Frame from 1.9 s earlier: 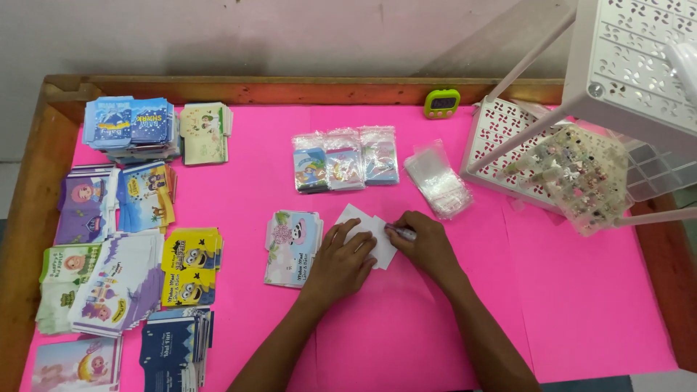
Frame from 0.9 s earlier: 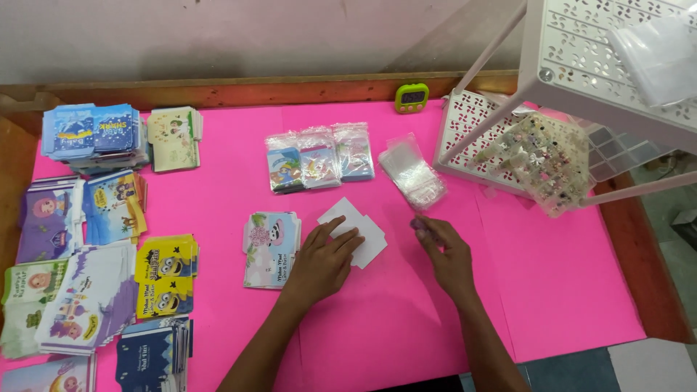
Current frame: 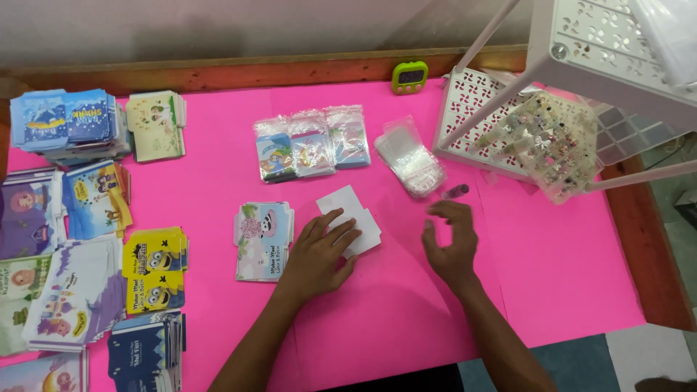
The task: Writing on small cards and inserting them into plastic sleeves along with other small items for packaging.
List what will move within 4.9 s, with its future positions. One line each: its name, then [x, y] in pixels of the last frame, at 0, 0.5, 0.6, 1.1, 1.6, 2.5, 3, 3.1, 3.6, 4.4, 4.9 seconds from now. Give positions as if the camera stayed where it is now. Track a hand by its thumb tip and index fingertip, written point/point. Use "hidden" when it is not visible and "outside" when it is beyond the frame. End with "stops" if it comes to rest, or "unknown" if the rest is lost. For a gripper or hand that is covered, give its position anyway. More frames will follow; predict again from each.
left hand: [357, 258]/[359, 233] [347, 246]/[353, 227] [347, 246]/[353, 226] [346, 246]/[353, 244] [347, 248]/[355, 243] [347, 248]/[357, 245] [346, 247]/[348, 245] [346, 247]/[348, 245] [346, 246]/[350, 245] [340, 250]/[349, 245] [334, 255]/[348, 234]
right hand: [428, 219]/[431, 212] [374, 240]/[374, 233] [373, 236]/[374, 230] [371, 233]/[375, 230] [371, 232]/[376, 229] [372, 236]/[379, 226] [379, 233]/[381, 223] [371, 236]/[378, 220] [364, 243]/[375, 219] [366, 236]/[370, 244] [346, 253]/[357, 260]

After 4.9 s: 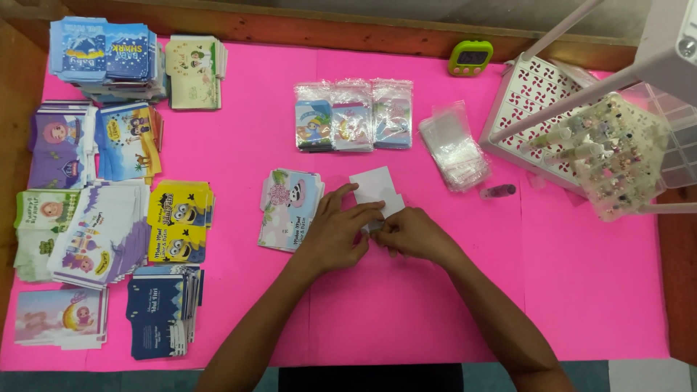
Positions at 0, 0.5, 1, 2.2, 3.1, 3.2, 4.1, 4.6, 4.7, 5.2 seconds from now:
panda-print paper envelope with white inside: [376, 199] [376, 200] [378, 201] [377, 199] [378, 199] [378, 199] [380, 225] stops
left hand: [364, 237]/[381, 218] [364, 236]/[379, 221] [363, 237]/[382, 215] [369, 231]/[378, 224] [373, 234]/[385, 233] [372, 234]/[387, 232] [386, 223]/[391, 203] [385, 217]/[389, 206] [386, 216]/[389, 207] [380, 213]/[389, 209]
right hand: [375, 237]/[385, 246] [392, 235]/[398, 243] [407, 226]/[415, 235] [383, 237]/[389, 245] [396, 230]/[404, 239] [402, 229]/[411, 237] [408, 216]/[406, 197] [408, 216]/[406, 203] [408, 216]/[406, 201] [421, 215]/[409, 208]

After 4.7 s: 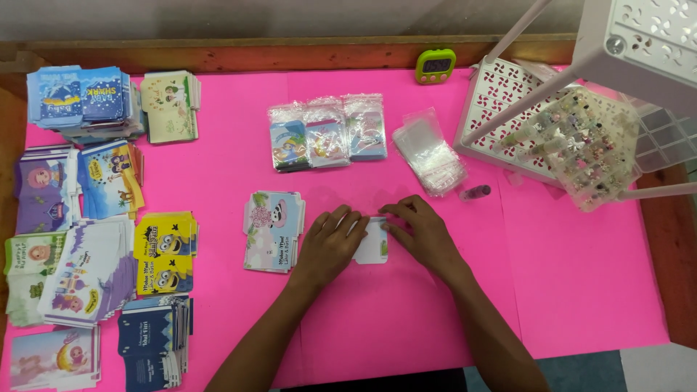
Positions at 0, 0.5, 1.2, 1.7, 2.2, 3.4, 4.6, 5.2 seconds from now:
panda-print paper envelope with white inside: [360, 240] [359, 240] [357, 239] [356, 240] [354, 241] [354, 240] [357, 239] [389, 193]
left hand: [363, 228]/[365, 219] [357, 226]/[365, 222] [358, 229]/[366, 223] [355, 232]/[366, 225] [357, 237]/[363, 227] [351, 235]/[363, 224] [365, 236]/[371, 224] [374, 233]/[350, 207]
right hand: [386, 226]/[382, 212] [400, 224]/[387, 219] [400, 223]/[379, 218] [409, 220]/[386, 223] [365, 214]/[372, 227] [387, 217]/[396, 225] [377, 234]/[384, 223] [376, 218]/[384, 220]

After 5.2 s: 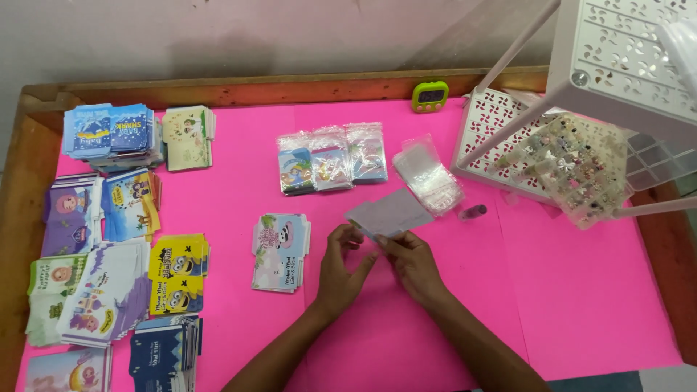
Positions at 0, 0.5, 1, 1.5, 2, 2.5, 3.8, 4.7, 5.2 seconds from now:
panda-print paper envelope with white inside: [389, 215] [380, 213] [376, 212] [382, 214] [378, 216] [361, 222] [378, 226] stops
left hand: [375, 252]/[352, 228] [374, 246]/[364, 241] [375, 243]/[368, 239] [376, 245]/[366, 245] [374, 245]/[362, 242] [374, 245]/[364, 238] [371, 245]/[369, 236] [366, 241]/[365, 235] [363, 239]/[363, 233]
right hand: [378, 238]/[385, 240] [381, 234]/[386, 241] [375, 234]/[376, 237] [394, 231]/[392, 243] [404, 225]/[396, 217] [375, 251]/[366, 219] [379, 239]/[383, 226] [382, 248]/[384, 237] [381, 250]/[384, 237]

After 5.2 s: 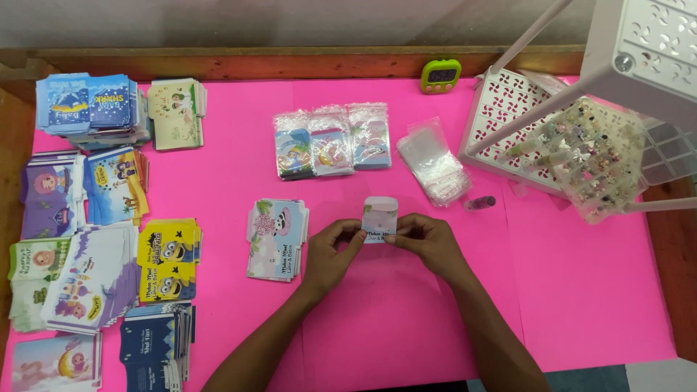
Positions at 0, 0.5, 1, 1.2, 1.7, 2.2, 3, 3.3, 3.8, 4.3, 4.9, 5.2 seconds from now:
panda-print paper envelope with white inside: [380, 220] [382, 225] [383, 227] [387, 230] [387, 233] [388, 233] [384, 226] [380, 220] [379, 221] [382, 226] [380, 236] [380, 240]
right hand: [384, 243]/[387, 229] [389, 239]/[391, 227] [387, 236]/[390, 224] [390, 228]/[393, 231] [392, 227]/[392, 224] [395, 227]/[399, 232] [392, 217]/[387, 210] [385, 227]/[382, 231] [386, 226]/[381, 225] [398, 216]/[385, 215] [394, 222]/[383, 215] [395, 228]/[379, 226]

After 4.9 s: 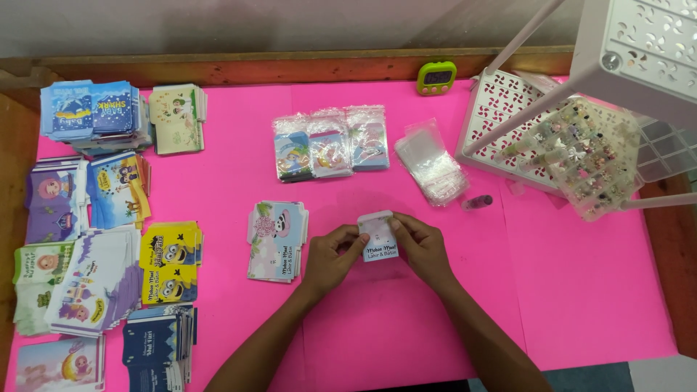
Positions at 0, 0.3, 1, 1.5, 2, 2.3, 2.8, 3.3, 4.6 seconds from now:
panda-print paper envelope with white inside: [378, 236] [379, 239] [364, 266] [324, 231] [376, 236] [370, 245] [378, 250] [384, 257] [369, 263]
left hand: [368, 235]/[371, 235] [374, 242]/[367, 228] [363, 235]/[363, 236] [305, 209]/[309, 214] [370, 253]/[366, 234] [357, 233]/[354, 222] [364, 240]/[360, 236] [367, 245]/[364, 241] [360, 236]/[362, 238]
right hand: [392, 222]/[381, 215] [393, 228]/[377, 226] [371, 245]/[366, 258] [367, 254]/[364, 262] [385, 227]/[378, 228] [377, 234]/[371, 235] [388, 230]/[377, 235] [387, 228]/[384, 240] [373, 247]/[369, 255]

